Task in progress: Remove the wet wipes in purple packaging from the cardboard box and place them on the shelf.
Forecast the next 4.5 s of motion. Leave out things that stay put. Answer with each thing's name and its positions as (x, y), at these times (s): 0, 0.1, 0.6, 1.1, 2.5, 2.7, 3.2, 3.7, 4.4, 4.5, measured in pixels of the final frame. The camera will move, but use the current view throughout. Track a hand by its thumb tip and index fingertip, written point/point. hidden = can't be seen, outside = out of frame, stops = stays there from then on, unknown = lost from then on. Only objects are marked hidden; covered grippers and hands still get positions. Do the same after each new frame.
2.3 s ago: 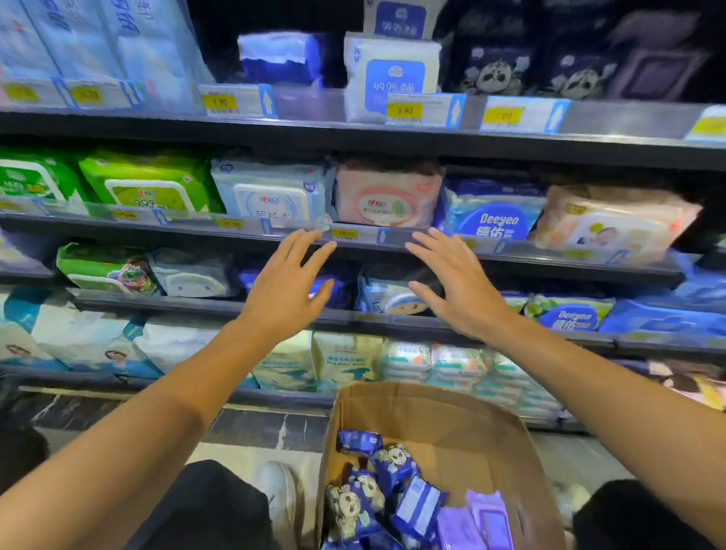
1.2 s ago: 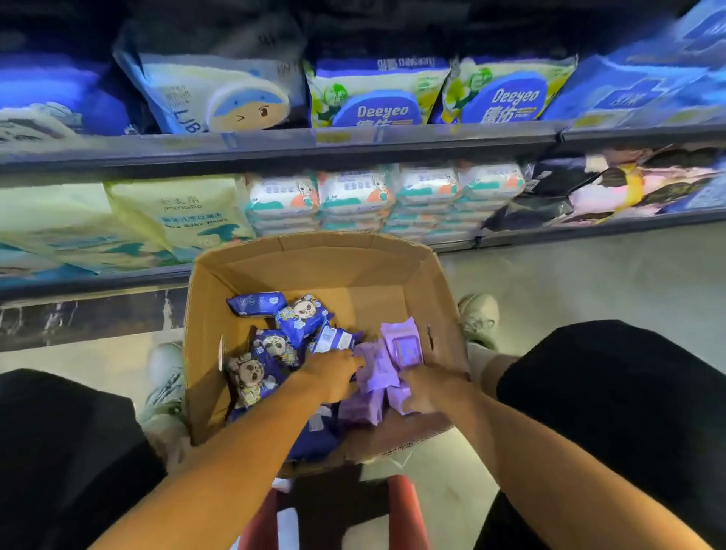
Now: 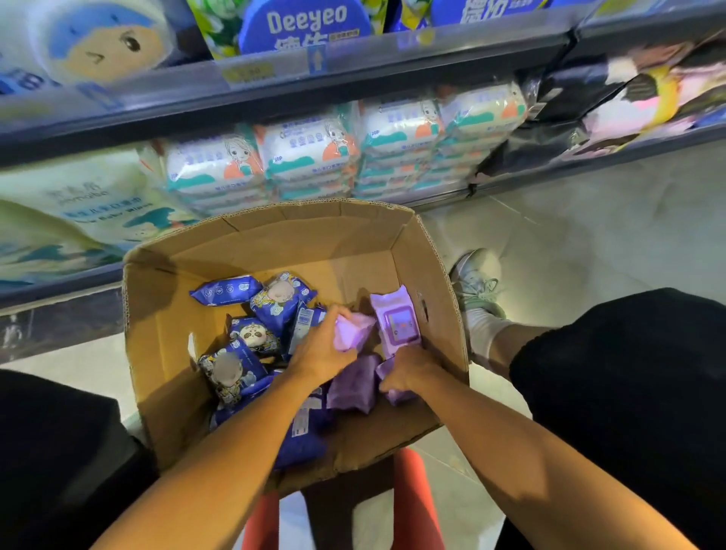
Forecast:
purple wet wipes pack: (352, 331) (341, 335) (296, 365) (246, 277) hidden hidden hidden hidden hidden hidden
purple wet wipes pack: (394, 380) (398, 381) (382, 405) (401, 331) hidden hidden hidden hidden hidden hidden
left hand: (354, 353)/(351, 321) (345, 351)/(334, 314) (300, 368)/(280, 349) (241, 296)/(214, 255) unknown
right hand: (384, 390)/(402, 372) (387, 395)/(400, 377) (385, 405)/(365, 372) (402, 323)/(405, 256) unknown

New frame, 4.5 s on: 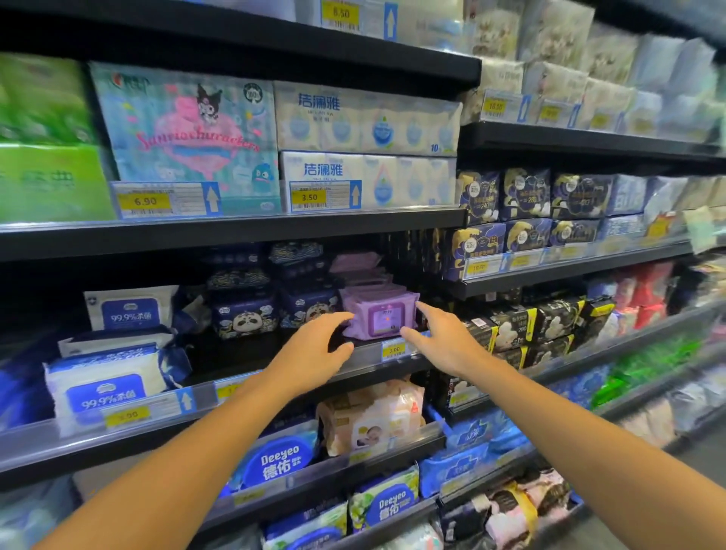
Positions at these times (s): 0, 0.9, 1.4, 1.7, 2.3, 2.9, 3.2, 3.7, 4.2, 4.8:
purple wet wipes pack: outside outside outside outside outside outside outside outside outside (329, 403)
purple wet wipes pack: outside outside outside outside outside outside outside outside (419, 536) (423, 325)
left hand: (351, 343)/(350, 310) outside outside outside outside outside outside outside outside (324, 415)/(308, 380)
right hand: (402, 329)/(409, 310) outside outside outside outside outside outside outside outside (436, 358)/(444, 332)

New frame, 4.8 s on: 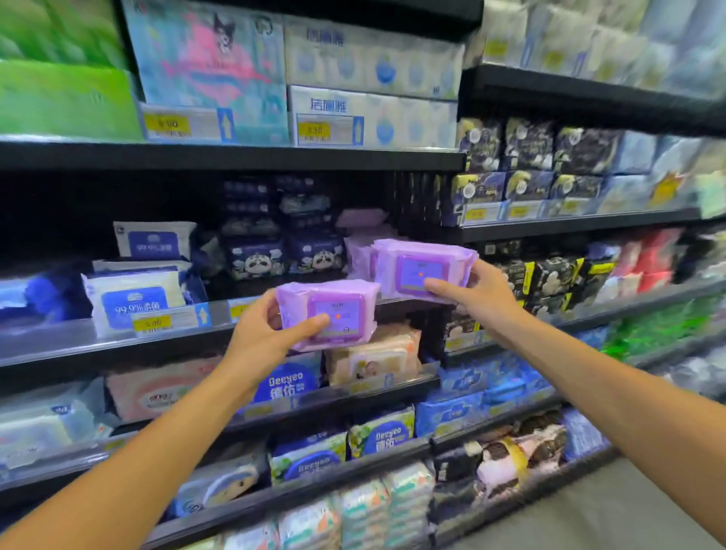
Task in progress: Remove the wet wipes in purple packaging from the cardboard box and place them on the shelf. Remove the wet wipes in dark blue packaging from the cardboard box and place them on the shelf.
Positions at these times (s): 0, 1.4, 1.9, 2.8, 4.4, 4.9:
purple wet wipes pack: (328, 314) (387, 253) (398, 260) (405, 264) stops
purple wet wipes pack: (422, 271) hidden (376, 250) stops
left hand: (323, 322)/(310, 296) (398, 253)/(371, 244) (385, 271)/(364, 249) outside/(298, 541) outside outside
right hand: (428, 285)/(438, 265) (434, 270)/(420, 246) (431, 279)/(426, 281) (370, 533)/(368, 490) outside outside

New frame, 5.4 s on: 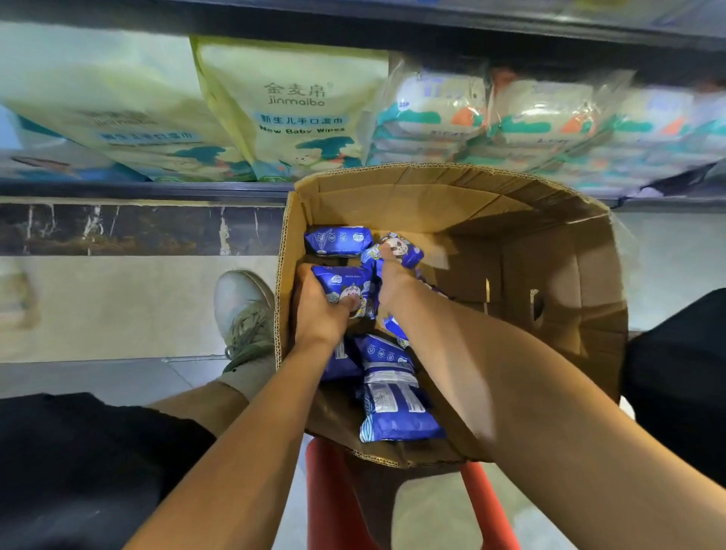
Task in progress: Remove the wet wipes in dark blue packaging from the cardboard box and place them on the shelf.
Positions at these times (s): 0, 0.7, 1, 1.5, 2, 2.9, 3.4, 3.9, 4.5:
dark blue panda wipes pack: (344, 290) (377, 257) (462, 145) hidden hidden hidden hidden hidden hidden
dark blue panda wipes pack: (391, 256) (488, 253) (679, 167) hidden hidden hidden hidden hidden hidden
left hand: (357, 295)/(328, 273) (397, 285)/(351, 238) (525, 217)/(451, 93) unknown
right hand: (391, 246)/(391, 264) (496, 291)/(520, 257) (724, 254)/outside unknown

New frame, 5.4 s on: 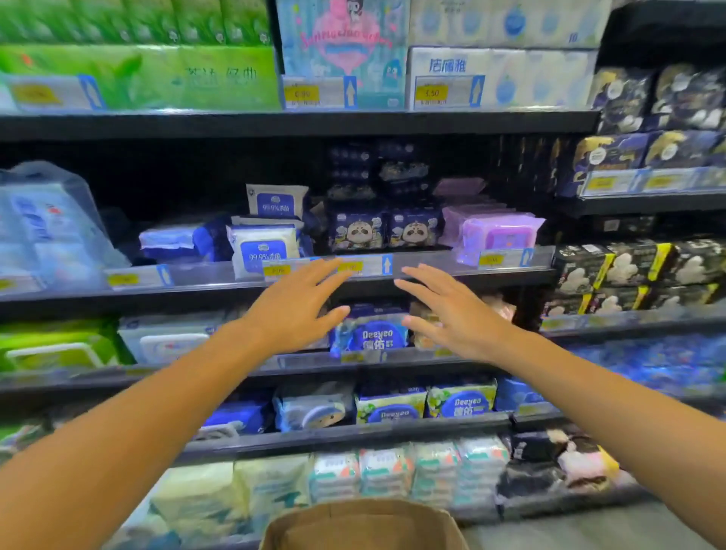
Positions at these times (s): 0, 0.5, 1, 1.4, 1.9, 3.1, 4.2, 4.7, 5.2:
dark blue panda wipes pack: hidden outside outside outside outside outside (325, 399) (344, 265) (331, 217)
dark blue panda wipes pack: hidden outside outside outside outside outside (417, 402) (442, 256) (404, 237)
left hand: (351, 307)/(349, 267) outside/(323, 499) outside outside outside outside (325, 421)/(308, 397) (348, 280)/(328, 257) (339, 227)/(318, 208)
right hand: (405, 318)/(397, 278) (379, 535)/(380, 483) outside outside outside outside (431, 418)/(433, 390) (458, 269)/(460, 236) (425, 228)/(421, 207)

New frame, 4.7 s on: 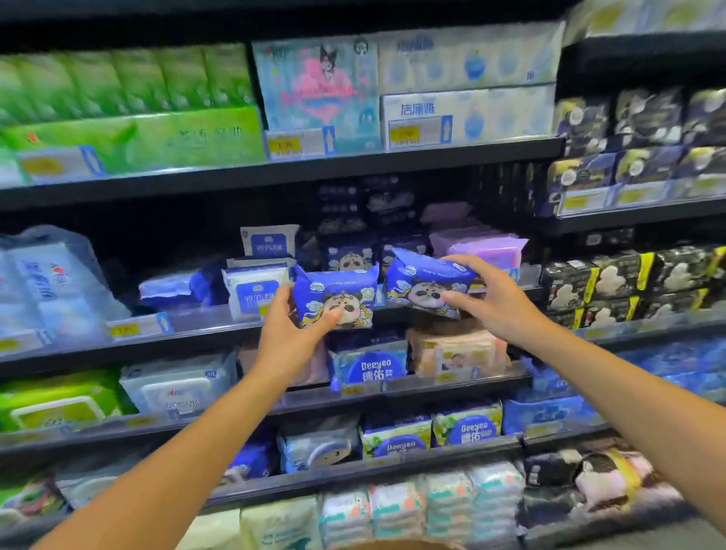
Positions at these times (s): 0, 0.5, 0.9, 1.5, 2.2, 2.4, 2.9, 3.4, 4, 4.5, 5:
dark blue panda wipes pack: (336, 298) (321, 253) (340, 251) (352, 269) (349, 264) (349, 263) (349, 263) hidden hidden hidden hidden
dark blue panda wipes pack: (429, 284) (395, 264) (401, 262) (404, 261) (408, 258) (408, 259) (408, 259) hidden hidden hidden hidden
left hand: (339, 314)/(319, 293) (329, 263)/(308, 246) (346, 258)/(324, 246) (336, 260)/(323, 238) (379, 290)/(371, 284) (370, 301)/(369, 277) (339, 460)/(342, 427) outside outside outside outside
right hand: (445, 295)/(442, 264) (414, 255)/(408, 235) (440, 257)/(421, 240) (420, 264)/(417, 252) (406, 274)/(408, 271) (408, 296)/(405, 270) (405, 455)/(395, 411) outside outside outside outside

